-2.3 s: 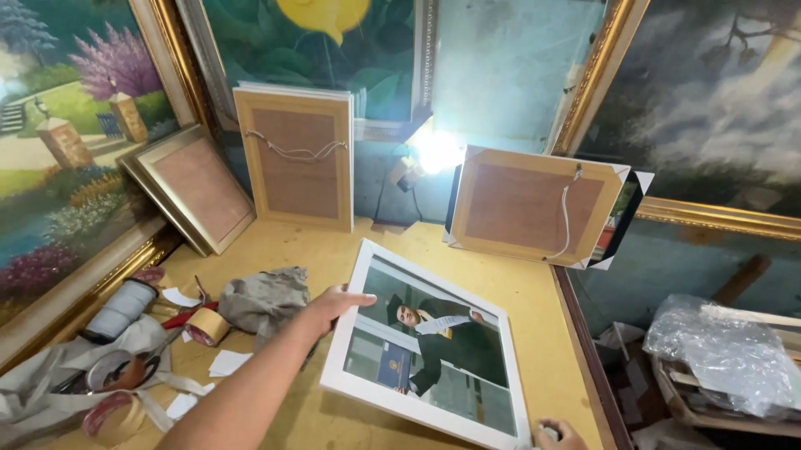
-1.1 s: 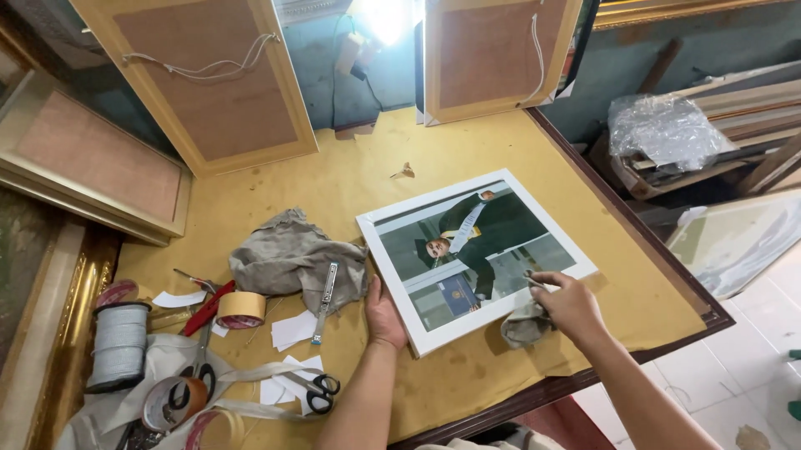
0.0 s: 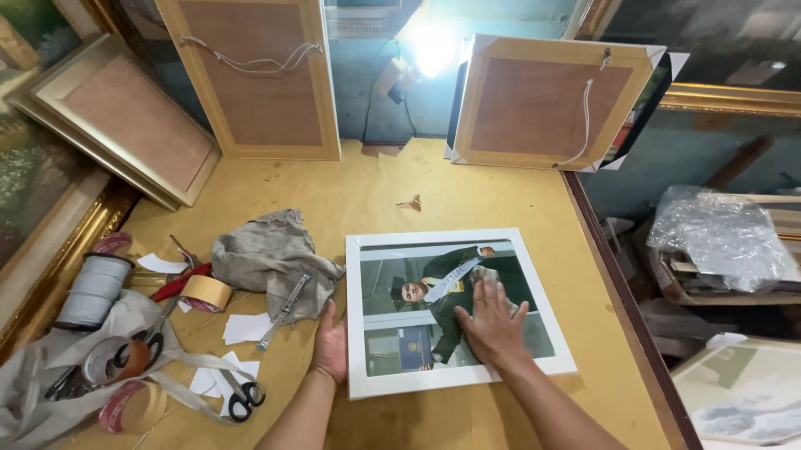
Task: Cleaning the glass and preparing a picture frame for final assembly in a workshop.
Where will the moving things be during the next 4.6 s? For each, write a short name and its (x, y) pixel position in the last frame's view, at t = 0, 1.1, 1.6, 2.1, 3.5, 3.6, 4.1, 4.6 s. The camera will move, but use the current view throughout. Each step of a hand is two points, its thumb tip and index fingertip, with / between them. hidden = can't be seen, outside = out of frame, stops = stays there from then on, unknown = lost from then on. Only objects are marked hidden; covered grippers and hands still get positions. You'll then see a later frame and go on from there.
white-framed graduation photo: (453, 309) (443, 310) (442, 306) (442, 304) (442, 305) (440, 305) (437, 307) (433, 310)
small gray wiping cloth: (486, 284) (453, 278) (466, 273) (388, 257) (513, 275) (485, 277) (384, 350) (492, 352)
left hand: (330, 300)/(367, 296) (321, 298)/(365, 296) (321, 296)/(361, 292) (341, 299)/(371, 300) stops
right hand: (456, 304)/(481, 273) (422, 297)/(450, 268) (430, 289)/(463, 265) (364, 285)/(383, 255) (474, 280)/(507, 268) (447, 289)/(482, 271) (358, 400)/(365, 348) (452, 387)/(490, 339)

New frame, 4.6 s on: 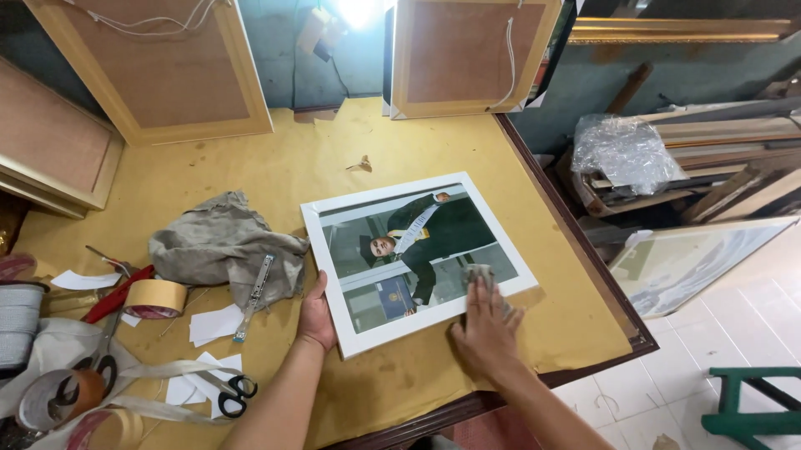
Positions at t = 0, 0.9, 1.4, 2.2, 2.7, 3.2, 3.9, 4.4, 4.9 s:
small gray wiping cloth: (482, 283) (532, 279) (438, 308) (374, 327) (524, 279) (418, 313) (398, 317) (506, 281) (387, 328)
left hand: (324, 271)/(349, 268) (316, 270)/(344, 259) (309, 270)/(338, 259) (293, 272)/(342, 261) (296, 276)/(342, 263) (293, 273)/(341, 261) (291, 273)/(330, 258) (291, 272)/(330, 257) (291, 274)/(341, 262)
right hand: (453, 322)/(477, 272) (507, 314)/(517, 278) (426, 361)/(418, 305) (361, 387)/(356, 335) (499, 312)/(513, 277) (399, 361)/(401, 306) (380, 375)/(378, 317) (489, 325)/(496, 283) (373, 390)/(368, 332)

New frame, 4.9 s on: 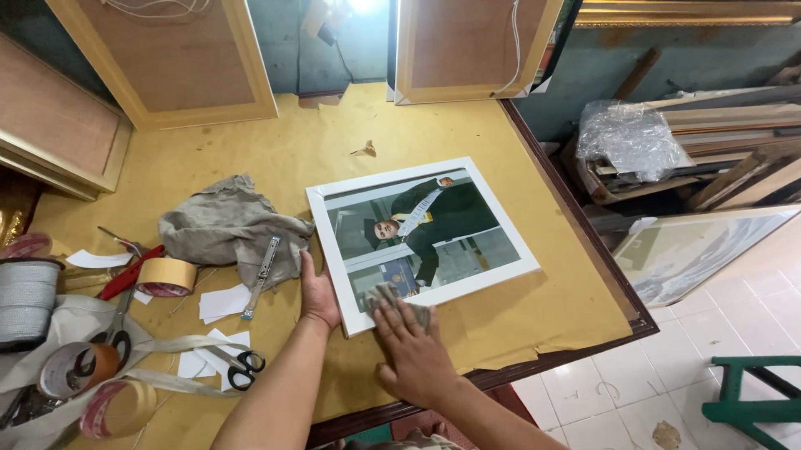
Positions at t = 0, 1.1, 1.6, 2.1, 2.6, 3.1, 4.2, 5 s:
small gray wiping cloth: (392, 302) (416, 290) (496, 263) (429, 286) (444, 278) (506, 263) (426, 283) (392, 297)
left hand: (299, 250)/(347, 241) (300, 250)/(347, 240) (301, 250)/(338, 237) (300, 252)/(348, 240) (300, 252)/(349, 240) (300, 250)/(337, 239) (311, 249)/(356, 242) (319, 247)/(350, 242)
right hand: (378, 360)/(373, 306) (402, 342)/(399, 286) (471, 306)/(482, 264) (413, 340)/(414, 279) (423, 330)/(436, 267) (487, 305)/(493, 261) (405, 338)/(417, 274) (381, 357)/(374, 303)

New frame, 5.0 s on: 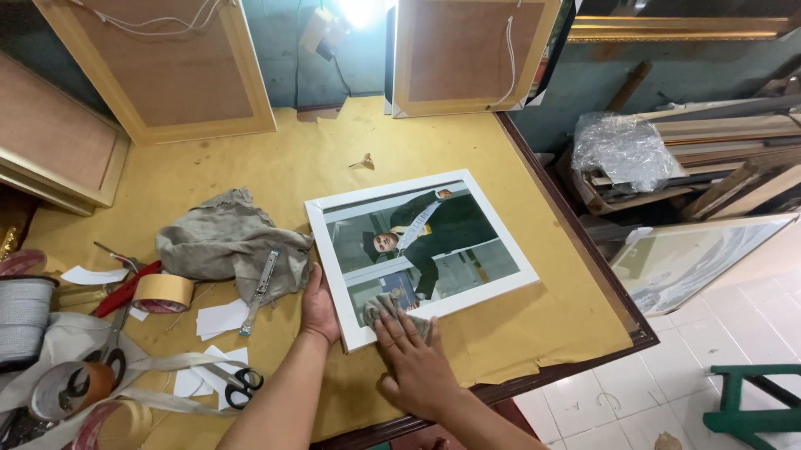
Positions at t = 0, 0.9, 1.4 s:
small gray wiping cloth: (392, 312) (449, 293) (431, 301)
right hand: (382, 374)/(374, 319) (437, 344)/(441, 284) (412, 356)/(409, 297)

